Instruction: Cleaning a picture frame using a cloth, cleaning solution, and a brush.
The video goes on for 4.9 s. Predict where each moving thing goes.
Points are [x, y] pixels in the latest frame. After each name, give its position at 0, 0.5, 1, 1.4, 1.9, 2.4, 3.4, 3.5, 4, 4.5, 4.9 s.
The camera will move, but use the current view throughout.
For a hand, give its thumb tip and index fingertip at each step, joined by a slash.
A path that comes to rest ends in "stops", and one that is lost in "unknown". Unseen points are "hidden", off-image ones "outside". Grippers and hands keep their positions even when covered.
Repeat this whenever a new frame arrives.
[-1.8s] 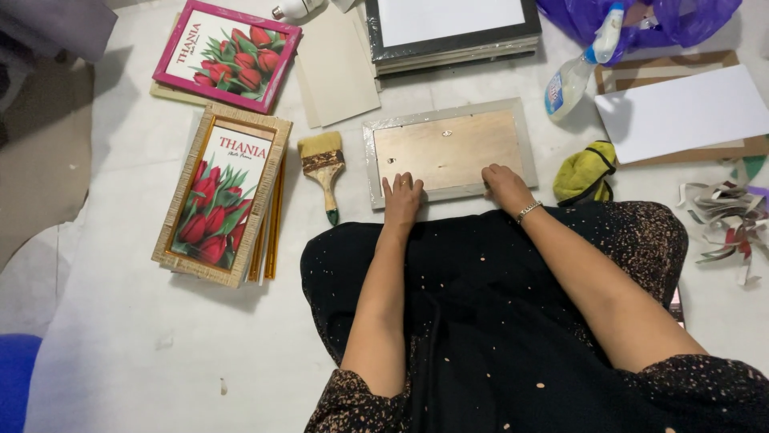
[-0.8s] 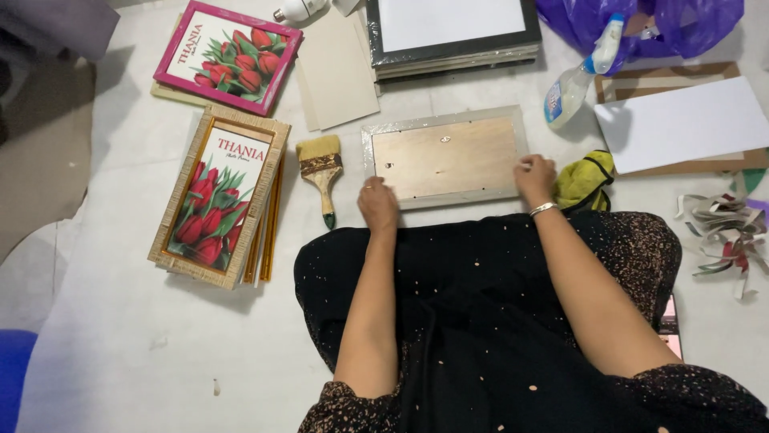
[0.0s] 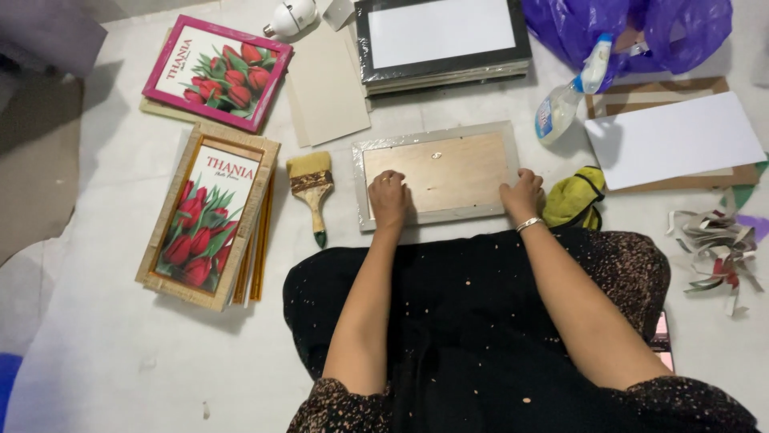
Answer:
left hand: [405, 187]/[404, 179] [461, 136]/[462, 134] [464, 133]/[466, 137] [464, 130]/[466, 135] [423, 138]/[425, 139] [390, 143]/[393, 144] [363, 186]/[360, 180] [355, 210]/[355, 203] [372, 216]/[371, 208] [371, 220]/[370, 207] [382, 191]/[376, 190]
right hand: [504, 185]/[520, 174] [491, 182]/[505, 165] [491, 179]/[504, 165] [493, 179]/[505, 164] [515, 179]/[521, 163] [512, 182]/[514, 168] [503, 191]/[510, 173] [500, 193]/[509, 172] [500, 199]/[502, 176] [508, 195]/[514, 182] [509, 190]/[514, 182]

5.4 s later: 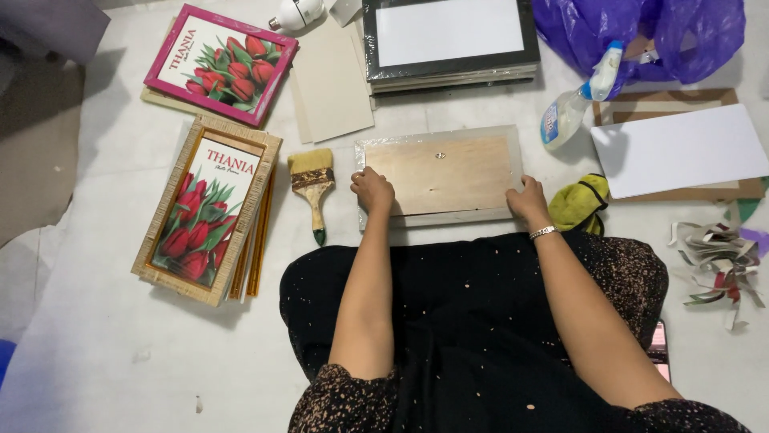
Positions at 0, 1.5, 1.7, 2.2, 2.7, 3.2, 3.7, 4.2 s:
wooden backing board: [439, 176] [323, 146] [319, 159] stops
clear plastic film: hidden [434, 176] [434, 176] [434, 176] [434, 176] [434, 176] [427, 176] [392, 179]
left hand: [382, 178]/[373, 176] [320, 214]/[316, 212] [322, 213]/[312, 216] [354, 204]/[313, 189] [399, 208]/[374, 186] [399, 206]/[387, 185] [433, 224]/[432, 203] [436, 224]/[423, 185]
right hand: [510, 193]/[524, 179] [513, 193]/[525, 177] [513, 193]/[526, 177] [510, 193]/[524, 175] [508, 194]/[523, 176] [507, 197]/[523, 174] [480, 204]/[470, 183] [438, 228]/[427, 205]

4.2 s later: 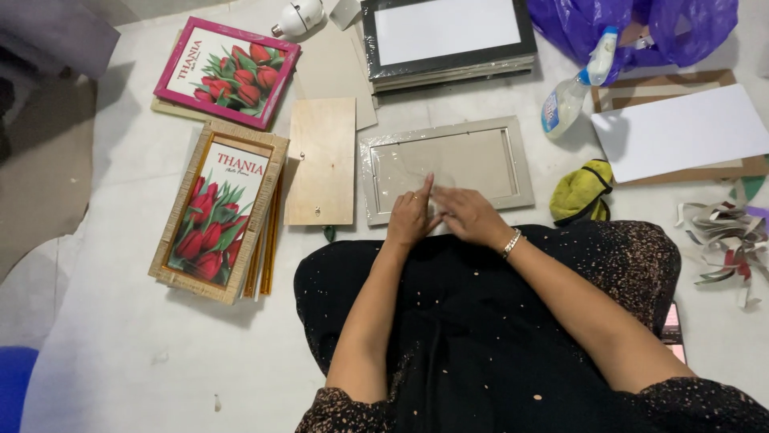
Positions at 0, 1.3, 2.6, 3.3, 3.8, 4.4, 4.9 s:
clear plastic film: [399, 172] [337, 170] [338, 178] stops
gray cardboard insert: [443, 166] [443, 166] [439, 163] [440, 163] [441, 162] [454, 166] [469, 163]
left hand: [443, 216]/[430, 177] [317, 185]/[299, 167] [396, 204]/[389, 188] [395, 205]/[388, 189] [394, 207]/[388, 192] [406, 223]/[387, 193] [406, 225]/[386, 192]
right hand: [445, 218]/[434, 195] [520, 174]/[518, 171] [498, 176]/[504, 174] [506, 173]/[509, 172] [506, 178]/[507, 168] [524, 176]/[524, 175] [536, 170]/[538, 163]

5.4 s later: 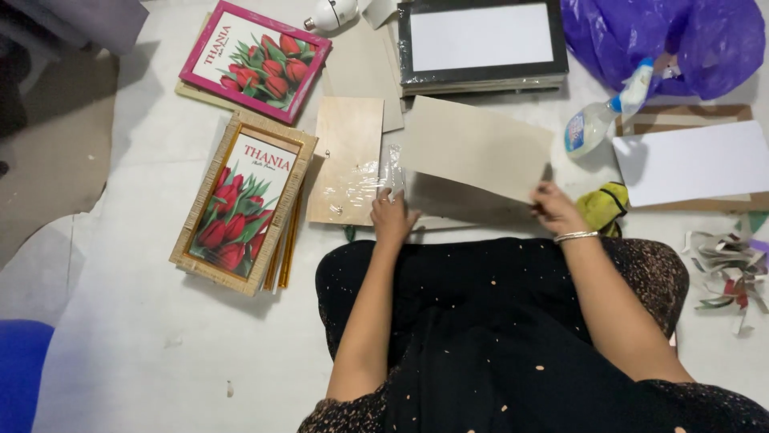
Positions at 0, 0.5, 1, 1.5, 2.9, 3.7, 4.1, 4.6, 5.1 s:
gray cardboard insert: [476, 147] [371, 124] [358, 86] [363, 92] stops
yellow and black cloth: [603, 208] [603, 208] [603, 208] [603, 208] [513, 166] [475, 176] [461, 169] [421, 174] [535, 160]
left hand: [419, 214]/[402, 191] [358, 190]/[353, 187] [360, 189]/[356, 186] [361, 193]/[352, 187] [399, 220]/[379, 193] [402, 220]/[387, 189] stops
right hand: [530, 193]/[532, 185] [389, 175]/[389, 173] [355, 139]/[357, 139] [393, 157]/[390, 161] [513, 177]/[507, 155] [474, 194]/[465, 183] [452, 172]/[446, 165] [407, 182]/[398, 157] [522, 167]/[524, 154]

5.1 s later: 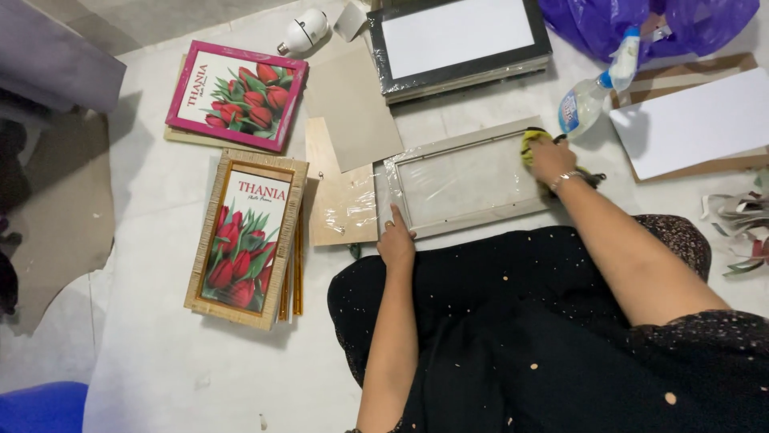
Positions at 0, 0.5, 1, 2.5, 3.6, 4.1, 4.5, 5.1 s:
wooden backing board: [338, 185] [338, 185] [338, 185] [338, 185] [338, 185] [341, 180] [330, 168] [333, 166]
yellow and black cloth: [541, 153] [436, 177] [539, 154] [475, 177] [548, 180] [636, 189] [614, 186] [614, 186]
wide paintbrush: [354, 250] [354, 250] [354, 250] [354, 250] [354, 250] [354, 250] [355, 246] [337, 225]
left hand: [414, 233]/[392, 206] [413, 230]/[392, 202] [413, 230]/[391, 202] [410, 230]/[388, 203] [409, 232]/[383, 204] [340, 232]/[328, 240] [342, 233]/[317, 216] [347, 233]/[322, 233]
right hand: [529, 162]/[529, 149] [419, 193]/[409, 173] [528, 151]/[518, 140] [470, 191]/[463, 194] [546, 181]/[531, 173] [569, 178]/[572, 157] [552, 183]/[553, 169] [542, 184]/[542, 171]

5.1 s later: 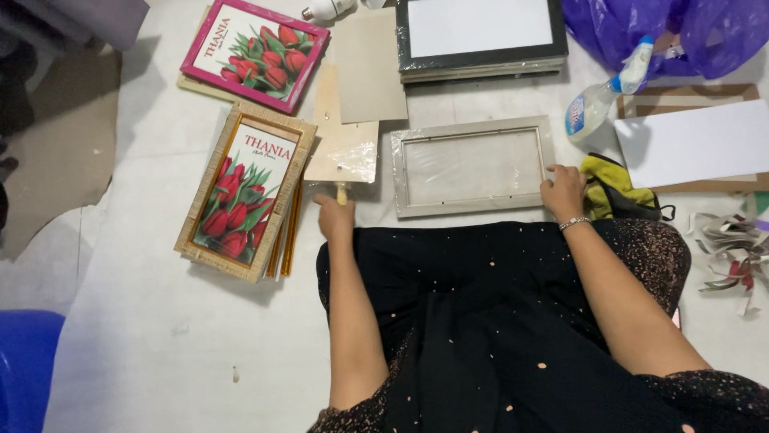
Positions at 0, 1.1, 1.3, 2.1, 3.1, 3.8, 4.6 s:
wide paintbrush: [341, 192] [471, 162] [450, 178] [434, 111] [406, 141] [412, 149] [544, 123]
left hand: [349, 205]/[324, 202] [428, 194]/[418, 181] [412, 199]/[395, 193] [425, 213]/[418, 194] [416, 216]/[408, 198] stops
right hand: [547, 182]/[548, 169] [477, 153]/[480, 149] [454, 164]/[454, 162] [434, 115]/[432, 110] [414, 155]/[406, 145] [419, 159]/[410, 151] [544, 132]/[545, 121]

